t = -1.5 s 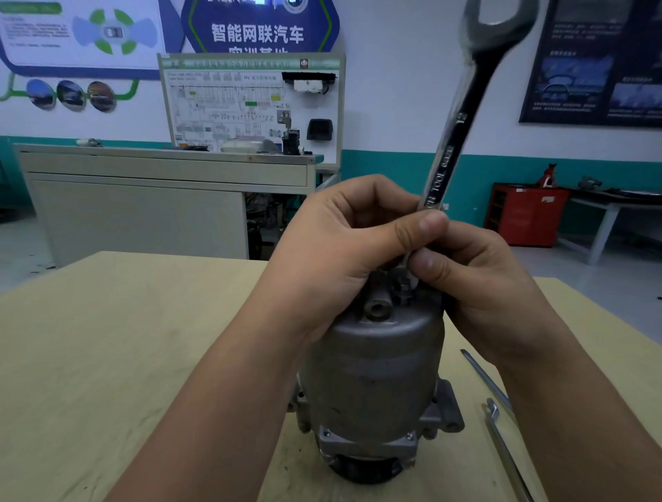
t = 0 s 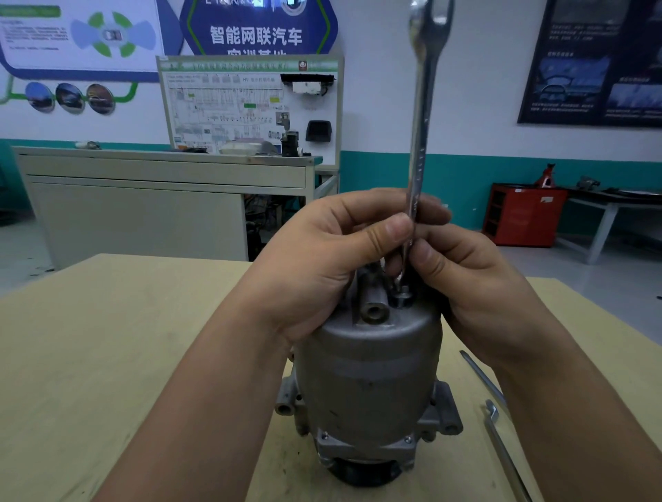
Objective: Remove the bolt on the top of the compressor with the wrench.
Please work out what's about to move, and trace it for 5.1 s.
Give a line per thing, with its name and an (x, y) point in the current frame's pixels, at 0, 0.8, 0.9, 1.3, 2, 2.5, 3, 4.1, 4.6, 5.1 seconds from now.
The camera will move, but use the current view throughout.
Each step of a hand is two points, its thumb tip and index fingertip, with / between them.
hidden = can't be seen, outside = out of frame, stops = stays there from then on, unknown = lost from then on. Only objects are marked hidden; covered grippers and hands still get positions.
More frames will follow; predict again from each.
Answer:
chrome open-end wrench: (418, 160) (440, 158) (430, 161) (386, 160) (388, 158) (371, 167) (431, 157) (474, 160) (477, 160) (467, 161)
left hand: (415, 224)/(450, 221) (420, 222)/(430, 226) (409, 221)/(434, 217) (416, 230)/(413, 231) (411, 224)/(448, 222) (396, 207)/(421, 217) (426, 206)/(450, 222) (435, 219)/(449, 222) (434, 222)/(448, 229) (434, 222)/(448, 232)
right hand: (397, 243)/(380, 256) (411, 242)/(375, 234) (401, 242)/(378, 237) (398, 250)/(379, 233) (404, 242)/(373, 244) (425, 227)/(383, 229) (419, 254)/(387, 224) (428, 253)/(399, 214) (430, 254)/(397, 217) (423, 249)/(386, 216)

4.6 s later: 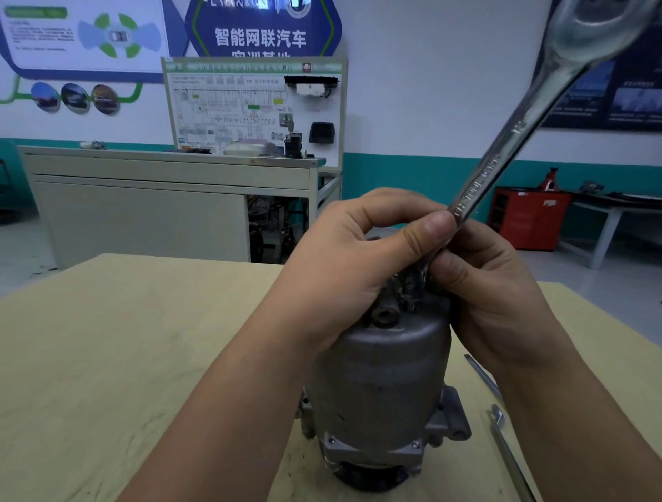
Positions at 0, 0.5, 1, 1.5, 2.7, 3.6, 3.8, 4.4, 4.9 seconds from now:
chrome open-end wrench: (491, 166) (481, 166) (453, 162) (394, 166) (441, 159) (438, 155) (444, 154) (459, 150) (420, 161)
left hand: (447, 227)/(460, 234) (447, 227)/(461, 238) (425, 219)/(467, 211) (424, 224)/(422, 230) (430, 217)/(461, 218) (429, 223)/(443, 227) (427, 224)/(444, 230) (449, 238)/(451, 228) (427, 217)/(449, 216)
right hand: (443, 259)/(409, 222) (436, 254)/(397, 221) (432, 246)/(398, 230) (414, 238)/(377, 233) (424, 252)/(396, 213) (427, 247)/(395, 233) (421, 251)/(395, 223) (408, 256)/(387, 230) (414, 240)/(386, 225)

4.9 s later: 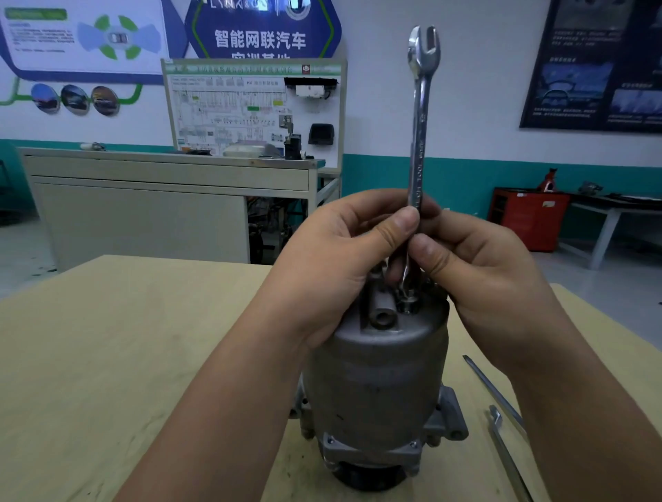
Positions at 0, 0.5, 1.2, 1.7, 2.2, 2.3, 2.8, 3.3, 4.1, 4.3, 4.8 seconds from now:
chrome open-end wrench: (417, 166) (395, 167) (455, 143) (454, 145) (463, 144) (461, 144) (461, 147) (442, 156) (467, 166) (507, 155) (510, 172)
steel flange bolt: (410, 299) (410, 299) (419, 298) (427, 301) (430, 302) (431, 304) (399, 254) (230, 372) (233, 369) hidden hidden
left hand: (424, 220)/(446, 219) (436, 220)/(433, 219) (431, 280)/(440, 284) (443, 273)/(411, 272) (429, 280)/(432, 281) (442, 271)/(417, 272) (382, 212)/(354, 236) (238, 342)/(234, 350) (277, 233)/(299, 240) (367, 200)/(386, 221) (382, 232)/(398, 248)
right hand: (411, 242)/(384, 228) (400, 243)/(388, 239) (443, 224)/(431, 229) (435, 222)/(440, 227) (440, 219)/(451, 225) (440, 218)/(450, 227) (444, 219)/(454, 228) (429, 230)/(432, 238) (422, 224)/(435, 212) (443, 205)/(436, 209) (456, 178)/(428, 206)

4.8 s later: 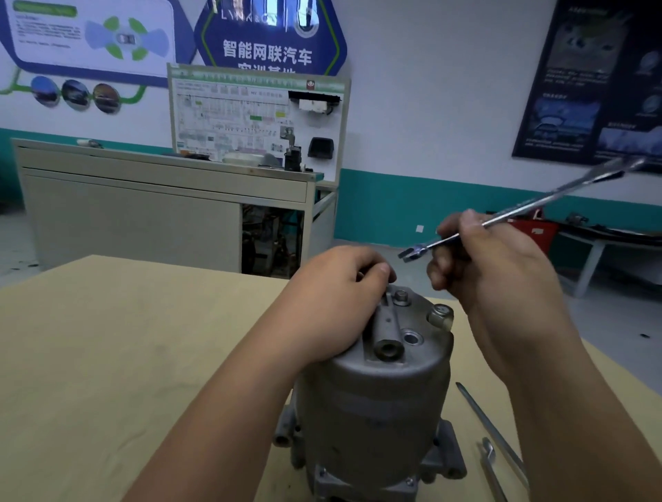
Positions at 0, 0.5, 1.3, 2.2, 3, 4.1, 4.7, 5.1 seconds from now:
chrome open-end wrench: (517, 210) (481, 195) (452, 195) (439, 203) (399, 200) (446, 200) (403, 198) (408, 197)
left hand: (385, 258)/(400, 275) (388, 262)/(411, 274) (388, 264)/(411, 266) (437, 208)/(448, 231) (423, 210)/(397, 221) (447, 227)/(465, 227) (418, 223)/(407, 227) (426, 201)/(460, 220)
right hand: (462, 211)/(434, 236) (433, 211)/(415, 243) (412, 218)/(403, 253) (422, 234)/(387, 255) (395, 261)/(396, 256) (414, 272)/(394, 259) (385, 267)/(375, 268) (386, 270)/(387, 263)

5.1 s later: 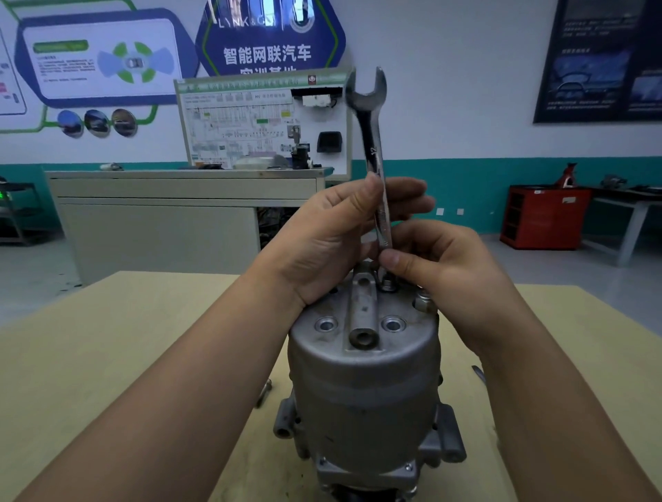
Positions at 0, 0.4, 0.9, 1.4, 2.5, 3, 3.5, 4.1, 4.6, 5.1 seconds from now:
chrome open-end wrench: (378, 181) (394, 180) (412, 180) (414, 177) (424, 178) (416, 177) (401, 186) (403, 184) (411, 184) (413, 179)
left hand: (389, 183)/(429, 198) (400, 211)/(409, 218) (406, 208)/(437, 192) (408, 199)/(433, 185) (412, 204)/(434, 188) (406, 205)/(422, 189) (399, 196)/(413, 197) (397, 196)/(412, 198) (396, 200)/(414, 200) (401, 203)/(411, 194)
right hand: (371, 258)/(367, 250) (387, 265)/(361, 251) (383, 254)/(376, 226) (382, 242)/(374, 216) (385, 233)/(372, 222) (375, 237)/(371, 231) (374, 231)/(369, 250) (374, 234)/(370, 240) (376, 241)/(373, 244) (375, 237)/(379, 243)

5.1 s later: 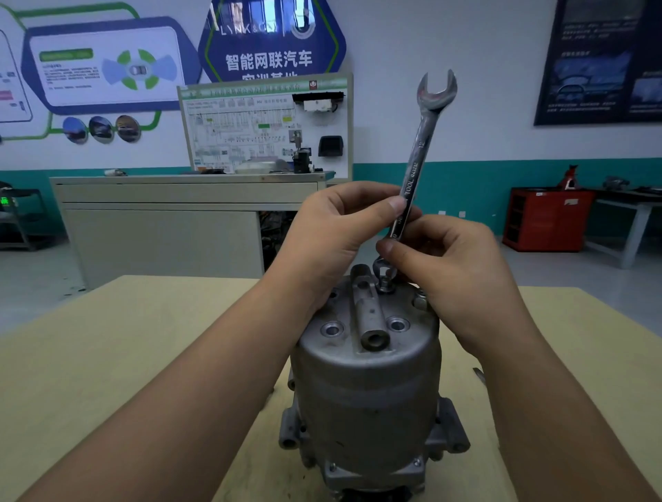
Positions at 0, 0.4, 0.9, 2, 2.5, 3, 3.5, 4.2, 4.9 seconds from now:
chrome open-end wrench: (410, 184) (422, 189) (419, 191) (404, 191) (397, 187) (384, 191) (375, 196) (362, 193) (390, 172)
left hand: (399, 207)/(408, 199) (420, 214)/(425, 210) (411, 214)/(420, 207) (398, 204)/(423, 216) (395, 207)/(415, 226) (392, 208)/(408, 229) (380, 210)/(392, 228) (398, 226)/(374, 243) (405, 213)/(414, 210)
right hand: (373, 240)/(377, 246) (377, 242)/(381, 252) (373, 243)/(384, 256) (376, 245)/(366, 263) (366, 245)/(374, 253) (370, 239)/(367, 242) (364, 252)/(362, 245) (372, 241)/(366, 251) (384, 234)/(378, 232)

